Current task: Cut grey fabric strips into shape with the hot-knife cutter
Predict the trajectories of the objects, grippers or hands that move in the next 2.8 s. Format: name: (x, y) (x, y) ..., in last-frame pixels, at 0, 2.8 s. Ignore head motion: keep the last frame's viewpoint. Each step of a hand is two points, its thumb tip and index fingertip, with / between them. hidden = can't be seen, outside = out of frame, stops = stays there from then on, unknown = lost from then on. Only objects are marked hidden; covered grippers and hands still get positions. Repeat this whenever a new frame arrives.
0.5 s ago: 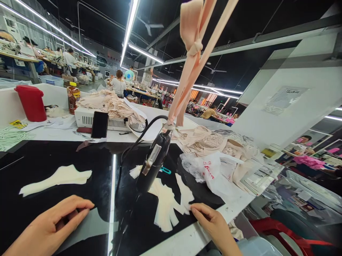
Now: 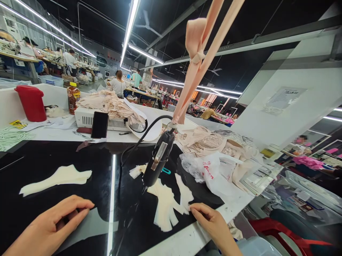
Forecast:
left hand: (88, 210)/(90, 207) (173, 234)/(180, 229)
right hand: (191, 209)/(188, 212) (194, 198)/(194, 204)

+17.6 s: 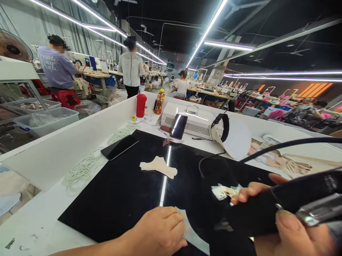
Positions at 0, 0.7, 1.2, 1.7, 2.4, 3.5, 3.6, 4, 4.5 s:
black hot-knife cutter: (291, 206) (251, 188) (250, 187) (241, 184) (261, 186) (331, 250) (330, 254) (334, 245) (248, 208)
grey fabric piece: (188, 230) (190, 229) (190, 231) (191, 232) (190, 231) (189, 230) (189, 230) (190, 231) (173, 224)
left hand: (190, 242)/(182, 230) (190, 240)/(182, 229) (189, 239)/(181, 230) (190, 239)/(183, 227) (190, 239)/(184, 231) (185, 237)/(185, 232) (185, 237)/(185, 232) (186, 237)/(188, 233) (155, 221)/(159, 214)
right hand: (274, 203)/(272, 181) (218, 184)/(227, 173) (217, 181)/(226, 172) (210, 179)/(219, 171) (226, 183)/(232, 172) (283, 235)/(280, 211) (284, 242)/(281, 214) (282, 232)/(284, 208) (213, 206)/(220, 185)

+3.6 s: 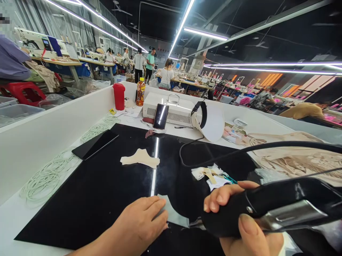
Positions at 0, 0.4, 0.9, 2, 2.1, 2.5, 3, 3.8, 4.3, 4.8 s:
black hot-knife cutter: (273, 209) (275, 202) (213, 186) (184, 184) (185, 186) (185, 189) (182, 189) (186, 196) (215, 173) (209, 176)
grey fabric piece: (171, 213) (172, 214) (155, 211) (147, 219) (147, 220) (145, 222) (142, 225) (138, 222) (160, 213) (163, 214)
left hand: (167, 220)/(168, 216) (168, 221)/(170, 216) (138, 213)/(142, 206) (140, 224)/(139, 222) (141, 223)/(139, 222) (137, 229)/(138, 225) (134, 235)/(138, 225) (131, 229)/(136, 220) (143, 211)/(151, 204) (154, 229)/(168, 202)
right hand: (241, 208)/(241, 185) (240, 201)/(243, 179) (184, 190)/(192, 168) (157, 190)/(168, 169) (157, 193)/(168, 171) (157, 196)/(168, 172) (153, 195)/(162, 175) (158, 200)/(166, 179) (186, 175)/(201, 157) (186, 176)/(196, 161)

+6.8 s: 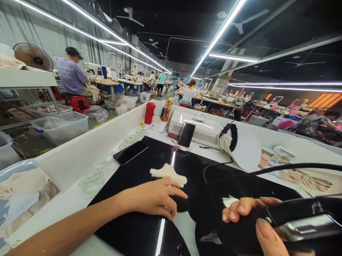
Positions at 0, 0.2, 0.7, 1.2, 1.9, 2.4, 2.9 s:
black hot-knife cutter: (289, 226) (292, 232) (277, 220) (278, 231) (278, 232) (279, 255) (298, 253)
grey fabric piece: (185, 227) (185, 224) (187, 232) (186, 234) (187, 238) (186, 237) (195, 230)
left hand: (174, 220)/(171, 218) (173, 193)/(178, 198) outside/(195, 229) outside/(196, 228) outside/(198, 229) outside/(195, 229) (184, 226)/(188, 228)
right hand: (251, 212)/(260, 202) (256, 214)/(264, 204) (235, 206)/(245, 196) (236, 217)/(246, 204) (238, 216)/(247, 205) (254, 247)/(257, 221) (265, 235)/(271, 219)

